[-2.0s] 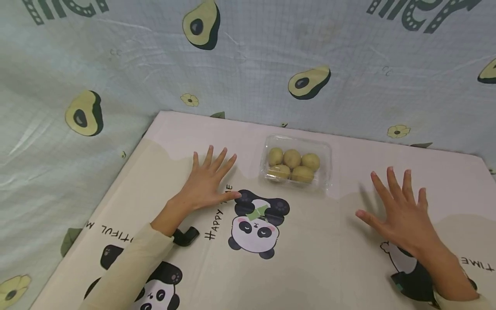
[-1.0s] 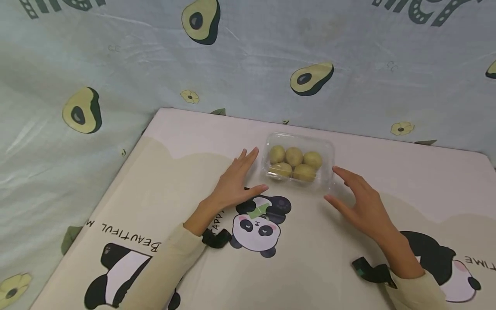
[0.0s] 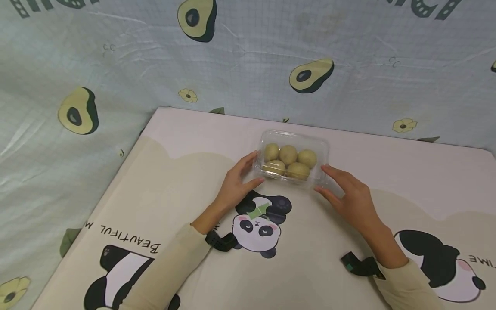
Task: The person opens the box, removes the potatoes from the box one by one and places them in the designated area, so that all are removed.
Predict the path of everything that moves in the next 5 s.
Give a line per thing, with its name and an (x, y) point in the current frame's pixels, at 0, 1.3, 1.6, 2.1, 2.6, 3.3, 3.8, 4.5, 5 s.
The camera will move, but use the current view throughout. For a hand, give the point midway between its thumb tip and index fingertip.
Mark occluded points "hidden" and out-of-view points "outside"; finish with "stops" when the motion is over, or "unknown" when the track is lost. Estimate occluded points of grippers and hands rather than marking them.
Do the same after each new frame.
right hand: (316, 180) (312, 175) (310, 174) (307, 172) (307, 166) (308, 162) stops

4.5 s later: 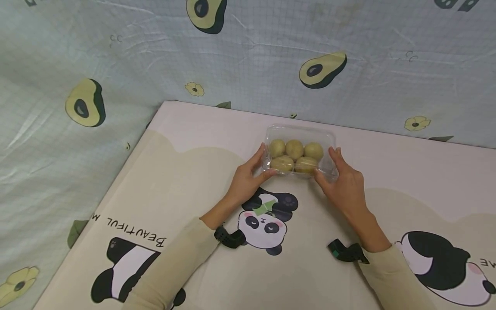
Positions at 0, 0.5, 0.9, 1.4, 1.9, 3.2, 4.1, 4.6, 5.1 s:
right hand: (320, 159) (319, 160) (324, 160) (324, 159) (336, 153) (344, 121) (329, 131) (326, 139) (326, 147)

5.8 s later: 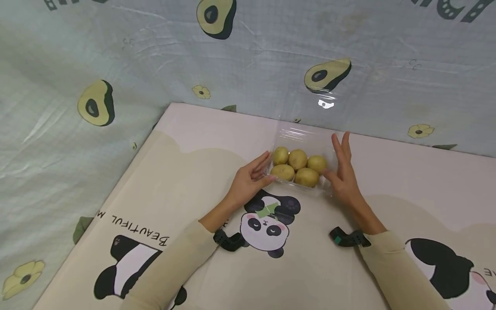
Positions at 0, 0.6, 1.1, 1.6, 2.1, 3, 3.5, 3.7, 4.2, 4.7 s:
clear plastic clamshell box: (303, 160) (302, 164) stops
left hand: (268, 164) (268, 170) (267, 174) (267, 178) (264, 177) stops
right hand: (325, 155) (322, 159) (321, 161) (321, 163) (323, 164) (324, 165) (322, 164) (321, 166) (317, 177) (315, 183)

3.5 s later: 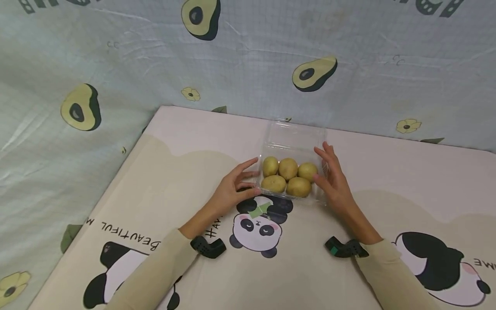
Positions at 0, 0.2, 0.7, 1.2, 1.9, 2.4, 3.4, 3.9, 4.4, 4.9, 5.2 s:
oval yellow potato: (299, 187) (299, 187) (299, 187) (299, 187) (299, 185) (298, 184) (297, 184) (298, 182) (303, 171) (309, 166) (313, 162)
right hand: (312, 162) (311, 163) (307, 175) (305, 181) (297, 187) (296, 189) (294, 188) (295, 184) (301, 174) (306, 167) (312, 163)

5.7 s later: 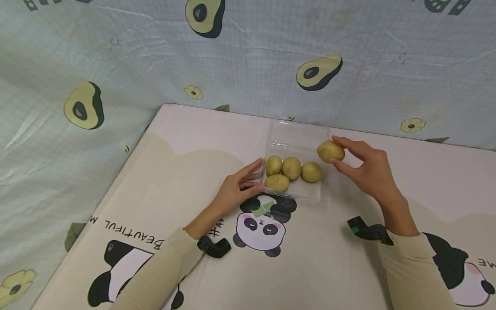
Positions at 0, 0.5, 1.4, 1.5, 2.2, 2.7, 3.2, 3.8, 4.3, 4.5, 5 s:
oval yellow potato: (331, 152) (338, 148) (354, 145) (357, 144) (360, 145) (357, 149) (354, 149) stops
right hand: (330, 152) (337, 150) (353, 146) (356, 145) (359, 145) (355, 147) (350, 148) stops

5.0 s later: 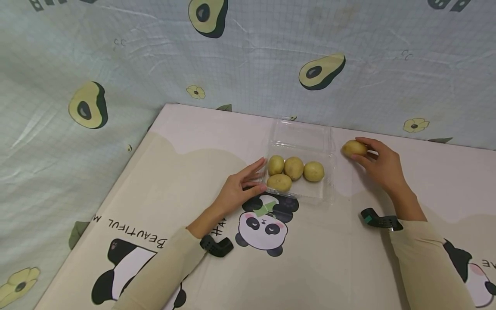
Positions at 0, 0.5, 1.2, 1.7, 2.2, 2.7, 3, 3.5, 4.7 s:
right hand: (350, 148) (351, 148) (356, 143) (351, 146) (332, 154) (315, 166) (311, 170) stops

